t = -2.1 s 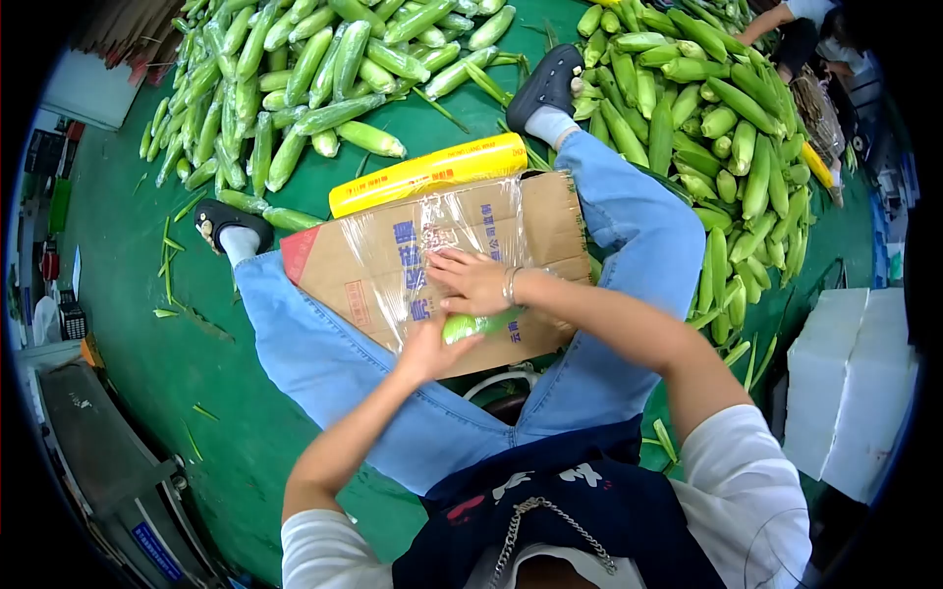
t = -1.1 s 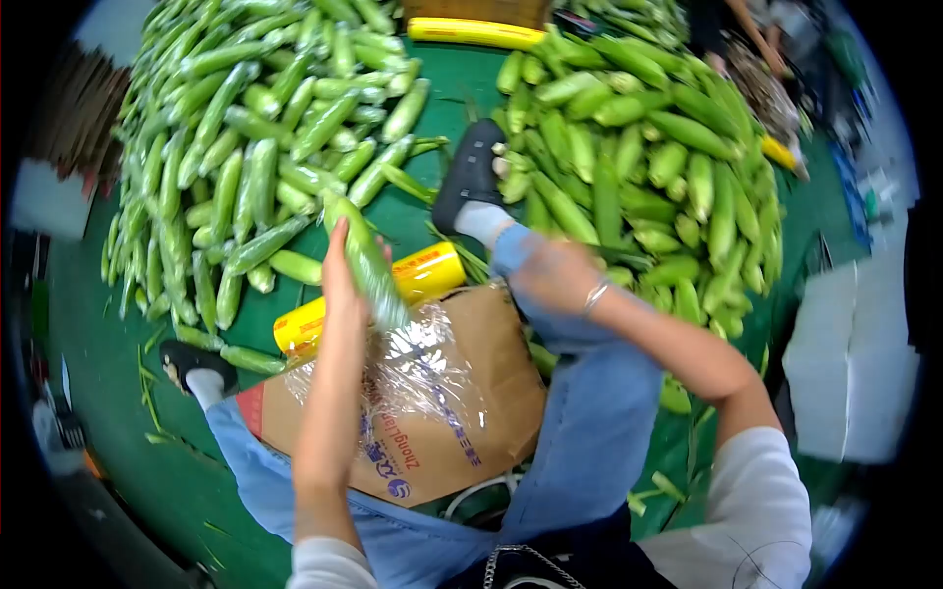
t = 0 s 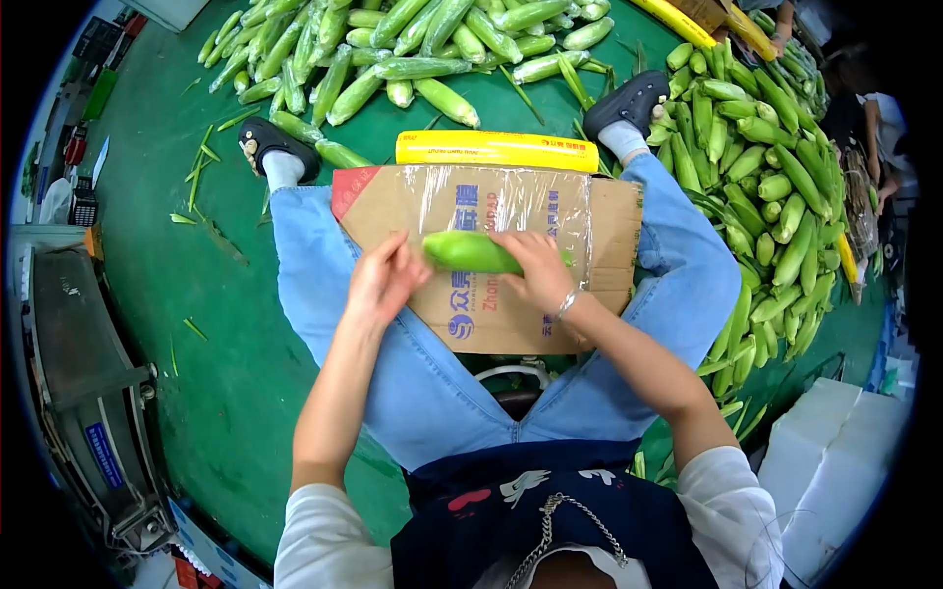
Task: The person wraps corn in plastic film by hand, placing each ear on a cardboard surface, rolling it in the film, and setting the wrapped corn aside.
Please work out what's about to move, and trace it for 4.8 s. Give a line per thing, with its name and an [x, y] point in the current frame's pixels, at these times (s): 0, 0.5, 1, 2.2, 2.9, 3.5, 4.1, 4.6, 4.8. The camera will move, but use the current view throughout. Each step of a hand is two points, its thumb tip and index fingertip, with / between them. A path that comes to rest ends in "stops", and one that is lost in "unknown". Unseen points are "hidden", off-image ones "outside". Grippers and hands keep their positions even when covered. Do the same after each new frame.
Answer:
ear of green corn: [486, 253] [509, 229] [503, 242] [580, 79] hidden hidden hidden hidden hidden
ear of green corn: hidden hidden hidden hidden [767, 149] [499, 221] [509, 214] [524, 255] [495, 301]
left hand: [408, 227]/[417, 255] [488, 257]/[481, 211] [487, 258]/[478, 213] [598, 98]/[580, 105] [391, 239]/[367, 230] [419, 240]/[399, 242] [485, 212]/[478, 195] [482, 283]/[483, 240] [471, 309]/[473, 269]
right hand: [507, 270]/[496, 230] [592, 251]/[592, 241] [528, 206]/[540, 193] [656, 176]/[648, 172] [756, 166]/[775, 149] [498, 243]/[497, 202] [506, 232]/[508, 197] [601, 232]/[600, 224] [535, 296]/[536, 272]

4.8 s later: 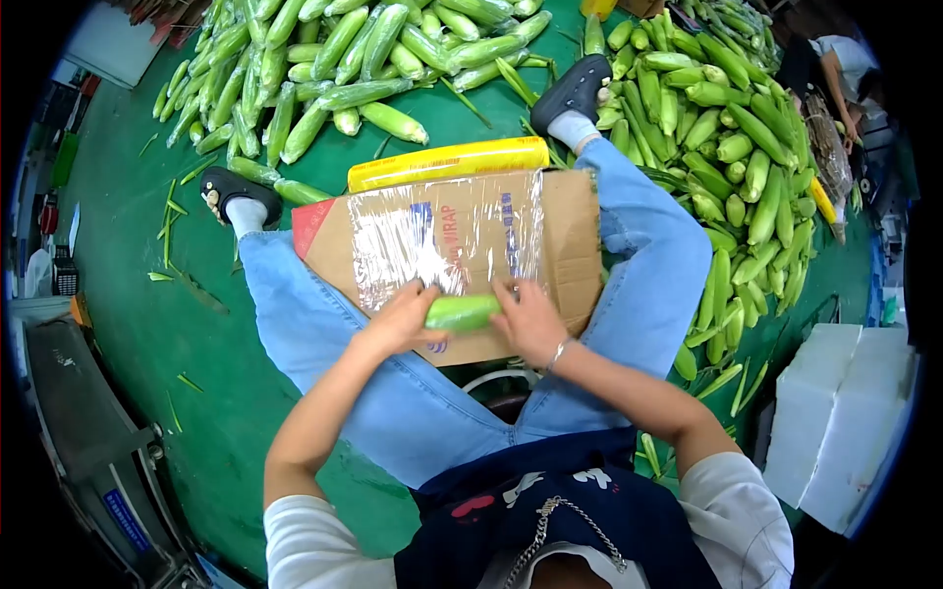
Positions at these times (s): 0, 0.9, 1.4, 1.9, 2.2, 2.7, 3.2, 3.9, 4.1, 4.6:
ear of green corn: [464, 312] [500, 448] [534, 304] [518, 107] hidden hidden hidden hidden hidden hidden
ear of green corn: hidden hidden hidden hidden hidden [712, 123] [443, 202] [463, 229] [468, 256] [459, 237]
left hand: [442, 324]/[437, 285] [492, 427]/[491, 444] [508, 284]/[503, 256] [514, 74]/[520, 89] outside [390, 281]/[363, 273] [393, 274]/[372, 273] [452, 250]/[436, 211] [447, 284]/[441, 242] [452, 257]/[442, 214]
right hand: [502, 301]/[500, 277] [463, 294]/[455, 259] [584, 258]/[583, 268] [581, 150]/[575, 137] [616, 152]/[609, 146] [713, 148]/[724, 124] [461, 225]/[457, 186] [505, 268]/[514, 247] [548, 235]/[548, 233] [463, 213]/[464, 199]

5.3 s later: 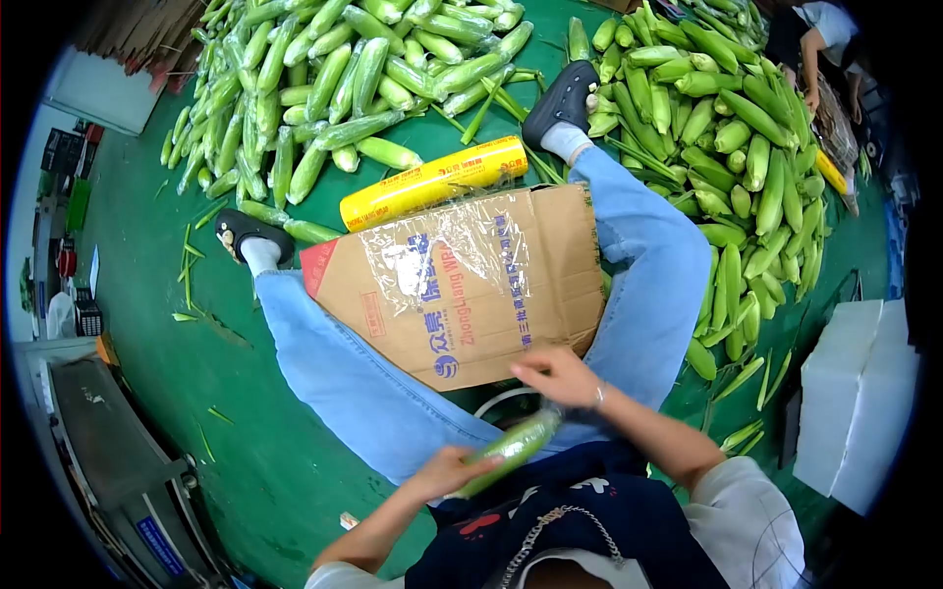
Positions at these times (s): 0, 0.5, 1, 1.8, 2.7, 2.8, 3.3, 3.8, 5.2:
ear of green corn: [508, 449] [423, 152] [436, 66] stops
printed cardboard box: [457, 283] [457, 283] [457, 283] [445, 269] [434, 257] [431, 251] [426, 250] [423, 251] [467, 266]
yellow roll of plastic film: [435, 181] [435, 181] [430, 207] [414, 180] stops
left hand: [494, 455]/[484, 473] [404, 98]/[398, 101] [355, 167]/[344, 164] [331, 330]/[344, 343] [355, 303]/[329, 302] [367, 297]/[346, 293] [375, 300]/[355, 294] [374, 305]/[349, 300] [362, 296]/[364, 318]
right hand: [516, 362]/[508, 353] [482, 159]/[489, 176] [481, 177]/[509, 165] [528, 160]/[551, 169] [615, 199]/[606, 179] [585, 196]/[573, 176] [577, 182]/[573, 170] [657, 226]/[655, 222] [431, 236]/[405, 206]

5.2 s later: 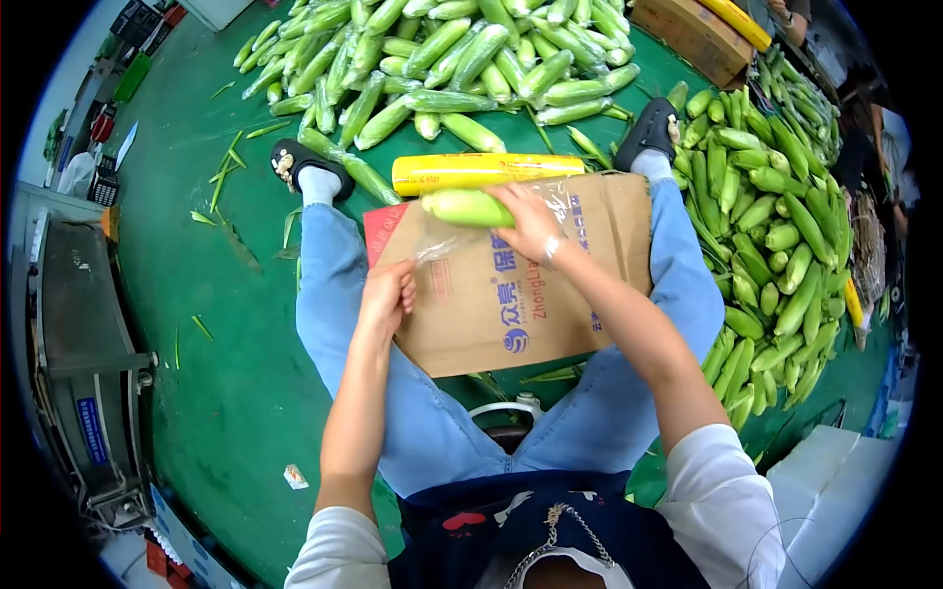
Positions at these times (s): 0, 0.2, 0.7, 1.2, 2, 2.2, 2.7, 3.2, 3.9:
ear of green corn: [474, 209] [487, 256] [505, 256] [504, 275] [555, 419] [564, 468] [505, 179] outside hidden
ear of green corn: hidden hidden hidden hidden hidden hidden hidden [684, 430] [488, 234]
left hand: [415, 261]/[411, 283] [417, 236]/[424, 257] [488, 285]/[475, 243] [501, 298]/[488, 255] [546, 440]/[529, 427] [628, 495]/[616, 439] [512, 163]/[514, 179] outside [450, 304]/[428, 304]
right hand: [503, 229]/[491, 191] [512, 271]/[493, 234] [588, 252]/[594, 241] [510, 233]/[511, 225] [591, 369]/[581, 371] [574, 417]/[566, 415] [631, 334]/[632, 329] [676, 345]/[679, 339] [517, 261]/[518, 218]

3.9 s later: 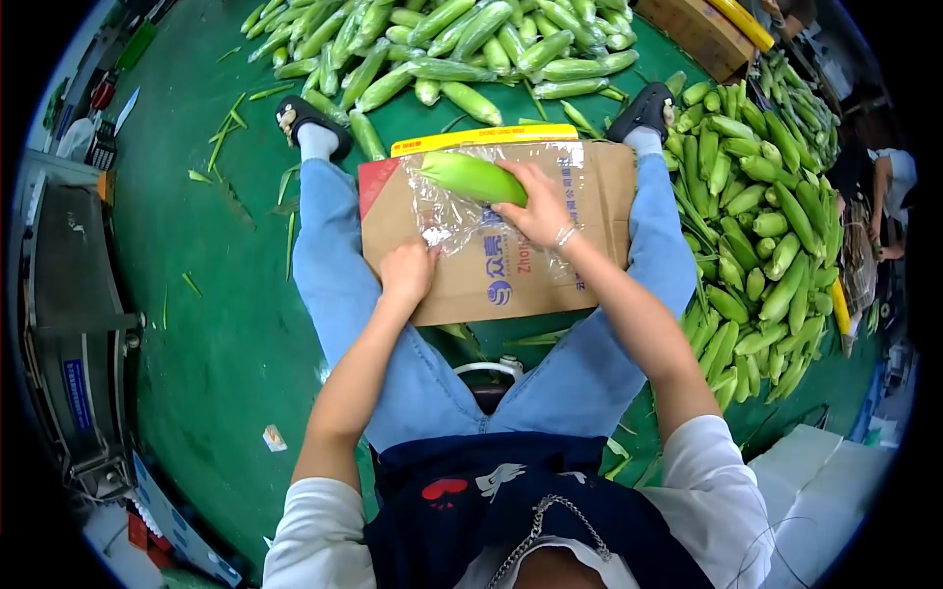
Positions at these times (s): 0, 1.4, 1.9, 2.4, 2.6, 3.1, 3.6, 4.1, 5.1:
ear of green corn: [477, 180] [497, 212] [493, 371] [580, 196] [568, 110] hidden hidden hidden hidden
ear of green corn: hidden hidden hidden hidden hidden [727, 250] [478, 204] [507, 203] [490, 213]
left hand: [437, 253]/[415, 252] [489, 228]/[479, 189] [499, 362]/[479, 382] [624, 211]/[604, 183] [583, 92]/[569, 94] [448, 152]/[431, 134] [409, 234]/[405, 244] [488, 223]/[478, 185] [480, 237]/[467, 193]
right hand: [503, 207]/[507, 166] [480, 183]/[476, 182] [504, 275]/[499, 251] [604, 267]/[578, 254] [700, 306]/[716, 288] [727, 291]/[743, 279] [518, 225]/[508, 188] [551, 248]/[562, 228] [516, 182]/[523, 163]

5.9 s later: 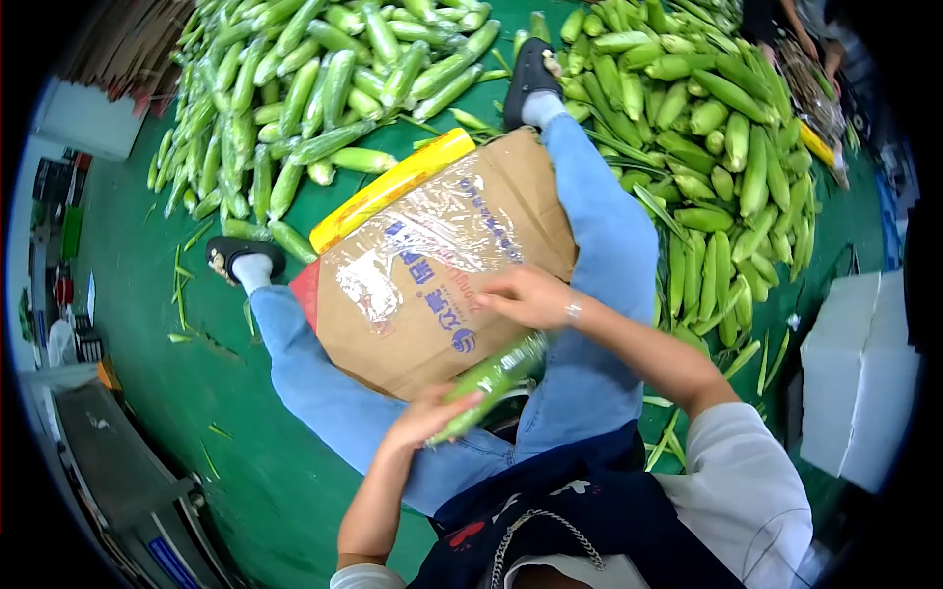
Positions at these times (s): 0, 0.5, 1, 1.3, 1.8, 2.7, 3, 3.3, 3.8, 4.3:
ear of green corn: [489, 386] [509, 137] hidden hidden hidden hidden hidden hidden hidden hidden
ear of green corn: hidden hidden hidden [667, 199] [384, 243] [439, 285] [424, 298] [430, 272] [473, 397] [479, 203]
left hand: [482, 393]/[480, 401] [503, 130]/[514, 150] [406, 67]/[399, 70] [386, 306]/[358, 311] [382, 321]/[376, 336] [434, 322]/[408, 287] [427, 320]/[393, 287] [434, 295]/[404, 263] [472, 397]/[472, 407] [537, 231]/[503, 204]
right hand: [473, 311]/[471, 301] [581, 252]/[569, 246] [627, 315]/[646, 309] [650, 267]/[666, 226] [435, 246]/[400, 221] [480, 223]/[476, 219] [440, 252]/[438, 235] [400, 263]/[393, 253] [472, 313]/[472, 310] [528, 276]/[503, 271]

